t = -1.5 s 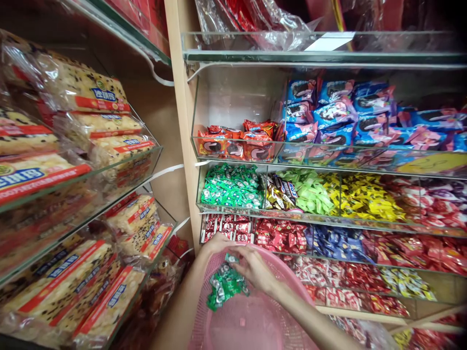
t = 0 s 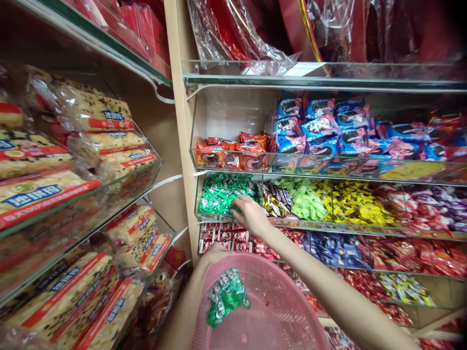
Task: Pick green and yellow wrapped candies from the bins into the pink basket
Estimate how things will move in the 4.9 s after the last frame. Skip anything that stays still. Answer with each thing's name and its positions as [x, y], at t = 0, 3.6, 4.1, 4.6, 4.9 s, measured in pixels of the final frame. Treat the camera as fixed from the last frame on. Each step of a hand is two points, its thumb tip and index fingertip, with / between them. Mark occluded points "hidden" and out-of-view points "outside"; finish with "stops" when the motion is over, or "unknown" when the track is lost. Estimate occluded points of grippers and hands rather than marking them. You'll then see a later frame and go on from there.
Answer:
pink plastic basket: [257, 311] hidden hidden hidden [250, 321]
green wrapped candy: hidden [229, 200] [227, 199] [227, 259] [229, 275]
right hand: [232, 211]/[231, 210] [223, 201]/[229, 200] [225, 199]/[228, 200] [228, 261]/[227, 260] [231, 277]/[228, 278]

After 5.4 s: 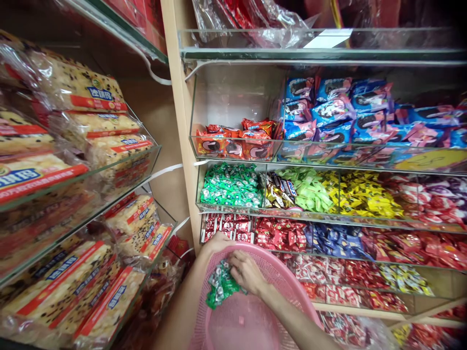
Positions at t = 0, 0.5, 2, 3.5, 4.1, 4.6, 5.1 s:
green wrapped candy: hidden hidden hidden hidden hidden [230, 189] [232, 244]
right hand: [234, 267]/[226, 266] [239, 200]/[233, 197] [238, 250]/[235, 250] [233, 219]/[229, 215] [225, 197]/[228, 196] [231, 188]/[228, 186] [236, 240]/[234, 238]

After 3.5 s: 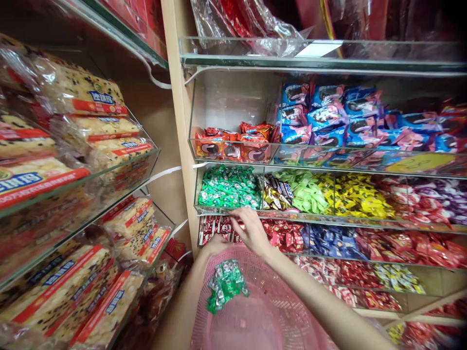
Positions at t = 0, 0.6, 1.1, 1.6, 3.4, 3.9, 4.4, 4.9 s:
green wrapped candy: hidden hidden [229, 191] [231, 246] hidden hidden hidden hidden
green wrapped candy: hidden hidden hidden hidden hidden hidden [225, 195] [228, 256]
right hand: [232, 221]/[227, 217] [224, 199]/[226, 198] [230, 190]/[226, 188] [235, 242]/[232, 241] [230, 200]/[227, 198] [228, 206]/[223, 199] [229, 202]/[224, 197] [231, 255]/[227, 256]

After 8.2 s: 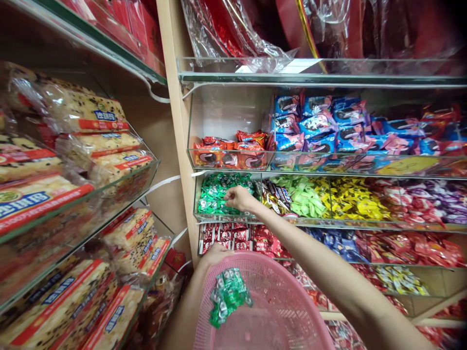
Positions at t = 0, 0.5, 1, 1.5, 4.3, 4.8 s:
pink plastic basket: [259, 311] [259, 312] [260, 313] [257, 320] [260, 314] [259, 317]
green wrapped candy: hidden [234, 195] [232, 189] [236, 268] hidden hidden
green wrapped candy: hidden hidden hidden hidden [235, 201] [225, 271]
right hand: [226, 205]/[225, 202] [236, 198]/[232, 197] [234, 192]/[232, 192] [241, 266]/[236, 269] [236, 198]/[234, 201] [231, 266]/[228, 274]

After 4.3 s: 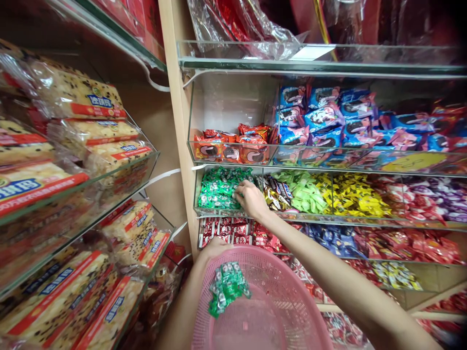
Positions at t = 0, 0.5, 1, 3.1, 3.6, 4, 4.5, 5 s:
green wrapped candy: [235, 195] [225, 264] [212, 300] hidden hidden hidden hidden hidden
right hand: [237, 193]/[234, 196] [230, 260]/[227, 268] [217, 295]/[215, 303] [247, 187]/[246, 188] [222, 290]/[223, 278] [212, 312]/[211, 299] [212, 290]/[211, 282] [242, 218]/[239, 215]

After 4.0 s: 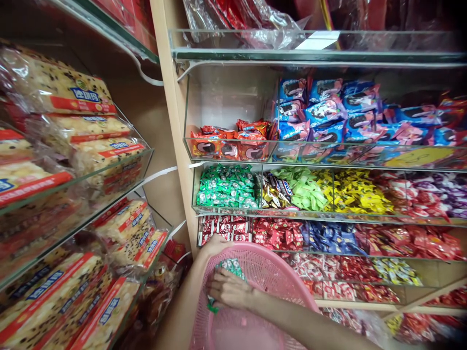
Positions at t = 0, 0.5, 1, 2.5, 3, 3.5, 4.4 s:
green wrapped candy: hidden hidden hidden [246, 199] [245, 266] [243, 274] hidden
right hand: [212, 309]/[211, 296] [211, 288]/[210, 280] [241, 216]/[237, 213] [243, 198]/[240, 196] [245, 268]/[245, 268] [246, 274]/[241, 271] [247, 276]/[236, 262]

